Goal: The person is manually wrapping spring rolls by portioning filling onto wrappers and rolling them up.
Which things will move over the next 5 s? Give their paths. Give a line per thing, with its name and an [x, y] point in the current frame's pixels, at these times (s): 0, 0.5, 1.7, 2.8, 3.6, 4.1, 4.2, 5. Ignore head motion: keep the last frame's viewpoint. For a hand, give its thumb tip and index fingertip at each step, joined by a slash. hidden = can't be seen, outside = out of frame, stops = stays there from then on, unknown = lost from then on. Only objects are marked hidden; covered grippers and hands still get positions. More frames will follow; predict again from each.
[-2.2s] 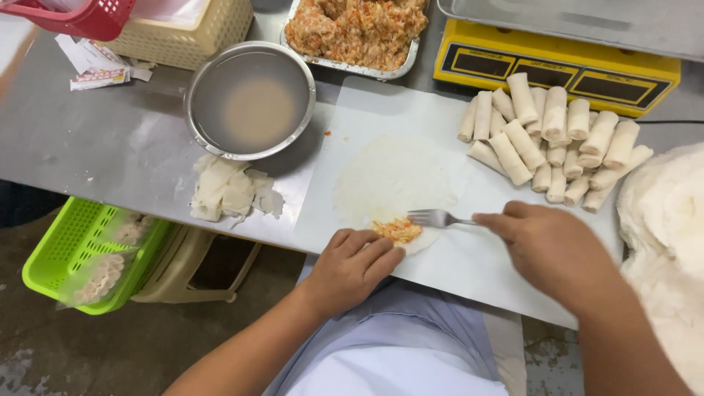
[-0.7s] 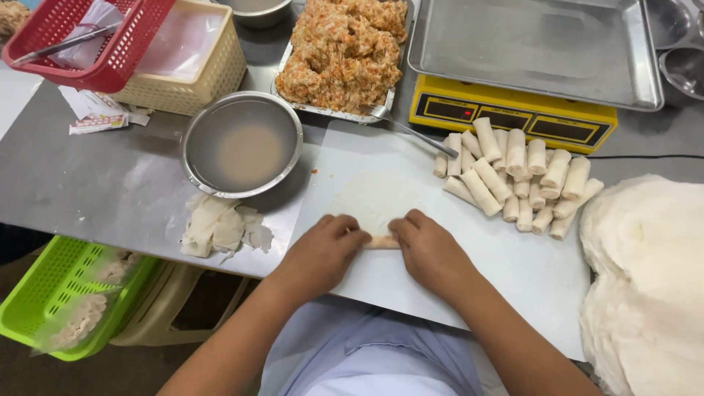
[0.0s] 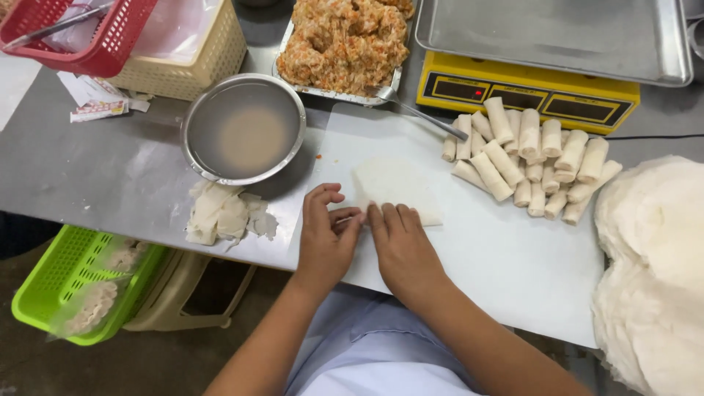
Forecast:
spring roll wrapper: [394, 200] [397, 210] [392, 197] [376, 220] [381, 221] [382, 219] [382, 213] [383, 183]
left hand: [357, 216]/[346, 200] [376, 228]/[384, 221] [379, 209]/[382, 205] [379, 241]/[377, 220] [382, 241]/[380, 222] [373, 224]/[373, 217] [373, 213]/[373, 210] [369, 181]/[370, 179]
right hand: [387, 234]/[371, 209] [415, 233]/[404, 218] [403, 191]/[400, 188] [311, 120]/[273, 69] [407, 210]/[359, 184] [397, 226]/[393, 223] [395, 214]/[395, 215] [393, 166]/[397, 168]

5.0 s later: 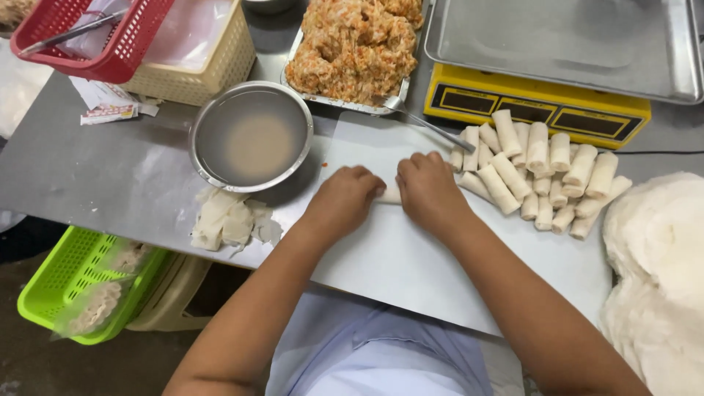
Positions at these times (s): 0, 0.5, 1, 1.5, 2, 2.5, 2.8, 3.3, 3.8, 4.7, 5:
metal fork: [429, 124] [429, 124] [429, 124] [429, 124] [429, 124] [429, 124] [404, 110] [384, 99] [418, 245] [432, 183] [395, 97]
spring roll wrapper: [389, 194] [397, 231] [544, 203] stops
spring roll wrapper: hidden hidden hidden outside [469, 215] [379, 246] [381, 247] [381, 243] [377, 240] [381, 238] [391, 227]
portion of orange meat filling: hidden hidden hidden hidden hidden hidden hidden hidden [374, 254] [393, 273] [391, 250]
left hand: [376, 192]/[377, 189] [382, 242]/[389, 222] [409, 287]/[420, 279] [412, 286]/[421, 278] [426, 214]/[432, 176] [347, 259]/[360, 253] [429, 243]/[415, 200] [364, 287]/[403, 266] [365, 290]/[367, 288] [390, 291]/[376, 288] [383, 238]/[378, 224]
right hand: [400, 177]/[404, 179] [404, 247]/[405, 224] [529, 226]/[559, 214] outside [512, 215]/[502, 201] [410, 259]/[410, 236] [425, 129]/[416, 115] [417, 117]/[393, 106] [469, 252]/[439, 234] [476, 210]/[457, 202] [410, 114]/[408, 115]

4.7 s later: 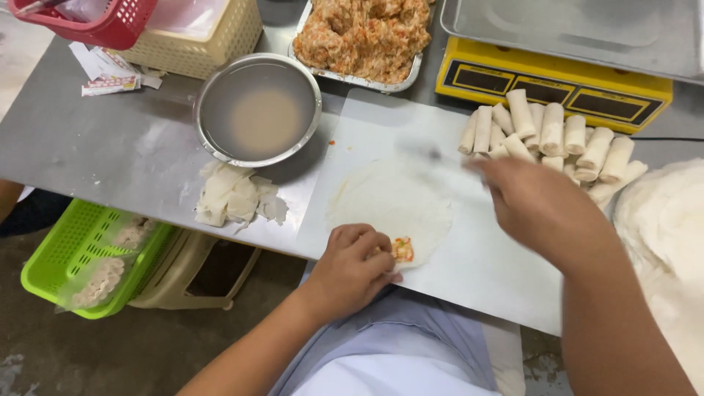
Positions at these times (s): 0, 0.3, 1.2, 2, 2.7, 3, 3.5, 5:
metal fork: [445, 158] [409, 69] [420, 91] stops
spring roll wrapper: [391, 215] [400, 205] [391, 212] [395, 200] [401, 207] [401, 215] [405, 207] [409, 237]
portion of orange meat filling: [401, 250] [399, 228] [389, 234] hidden hidden hidden hidden hidden
left hand: [398, 268]/[384, 265] [392, 215]/[387, 201] [373, 235]/[372, 230] [379, 230]/[370, 208] [384, 242]/[399, 232] [394, 236]/[397, 229] [400, 225]/[400, 213] [406, 257]/[406, 247]
right hand: [491, 186]/[471, 179] [424, 87]/[422, 89] [406, 230]/[405, 229] [410, 253]/[404, 227] [414, 250]/[403, 232] [408, 240]/[407, 233] [405, 185]/[405, 161] [443, 211]/[395, 184]

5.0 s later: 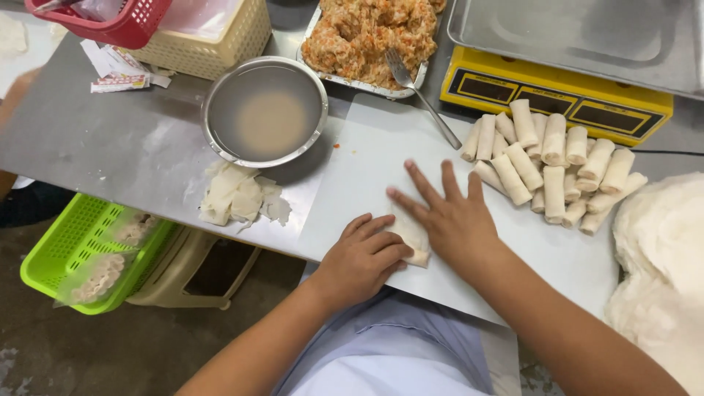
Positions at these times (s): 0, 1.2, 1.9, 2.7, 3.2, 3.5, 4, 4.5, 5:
spring roll wrapper: [410, 242] [411, 249] [406, 243] [410, 210] [409, 260] [574, 231] [568, 193] stops
left hand: [407, 262]/[407, 252] [401, 265]/[401, 258] [398, 250]/[400, 240] [406, 201]/[402, 203] [405, 261]/[419, 241] [421, 252]/[438, 244] [425, 262]/[438, 258] [528, 294]/[537, 292] [698, 329]/outside
right hand: [445, 218]/[398, 189] [454, 277]/[430, 257] [416, 250]/[415, 243] [424, 195]/[425, 201] [420, 270]/[424, 242] [558, 226]/[566, 211] [687, 265]/[691, 255] outside outside

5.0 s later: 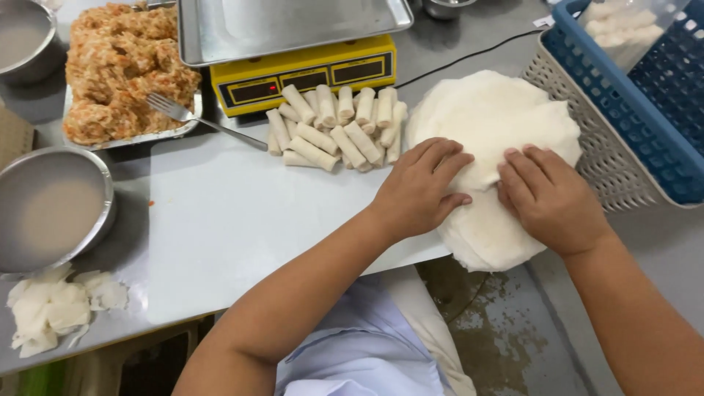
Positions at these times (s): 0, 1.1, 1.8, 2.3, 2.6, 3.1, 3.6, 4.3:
small stack of round wrappers: [484, 132] [478, 103] [357, 154] [360, 218] [358, 214] [355, 223] [349, 233] [355, 235]
spring roll wrapper: hidden hidden hidden hidden hidden hidden [330, 253] [318, 227]
left hand: [469, 197]/[469, 156] [497, 113]/[487, 107] [295, 175]/[315, 164] [307, 194]/[299, 178] [293, 236]/[287, 214] [291, 238]/[289, 209] [315, 272]/[286, 206] [307, 275]/[297, 211]
right hand: [497, 177]/[502, 166] [511, 62]/[500, 62] [415, 165]/[428, 122] [389, 261]/[387, 241] [350, 272]/[345, 266] [356, 260]/[356, 261] [347, 241]/[343, 237] [326, 227]/[325, 206]

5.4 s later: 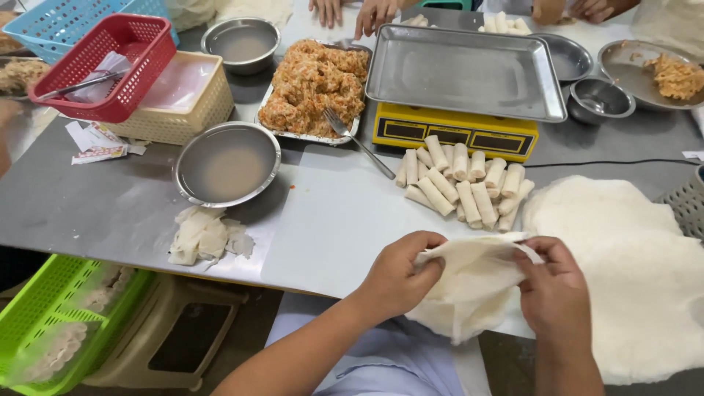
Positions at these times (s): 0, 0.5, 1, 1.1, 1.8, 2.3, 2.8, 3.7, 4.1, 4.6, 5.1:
metal fork: [359, 144] [359, 144] [359, 144] [359, 144] [359, 144] [359, 144] [359, 144] [348, 133] [382, 213] [376, 260] [368, 239]
small stack of round wrappers: [468, 286] [627, 236] [611, 251] [567, 244] stops
spring roll wrapper: [484, 251] [548, 238] [630, 221] [649, 218] [365, 188] [326, 238] [328, 235] [324, 232] stops
portion of orange meat filling: hidden hidden hidden hidden hidden hidden hidden hidden [331, 209] [331, 255] [328, 253]
left hand: [443, 264]/[451, 246] [585, 219]/[571, 213] [575, 252]/[536, 222] [560, 244]/[534, 195] [339, 171]/[339, 170] [308, 262]/[320, 253] [387, 285]/[383, 241] [383, 300]/[398, 253] [334, 301]/[341, 285] [306, 275]/[317, 281] [320, 281]/[323, 283]

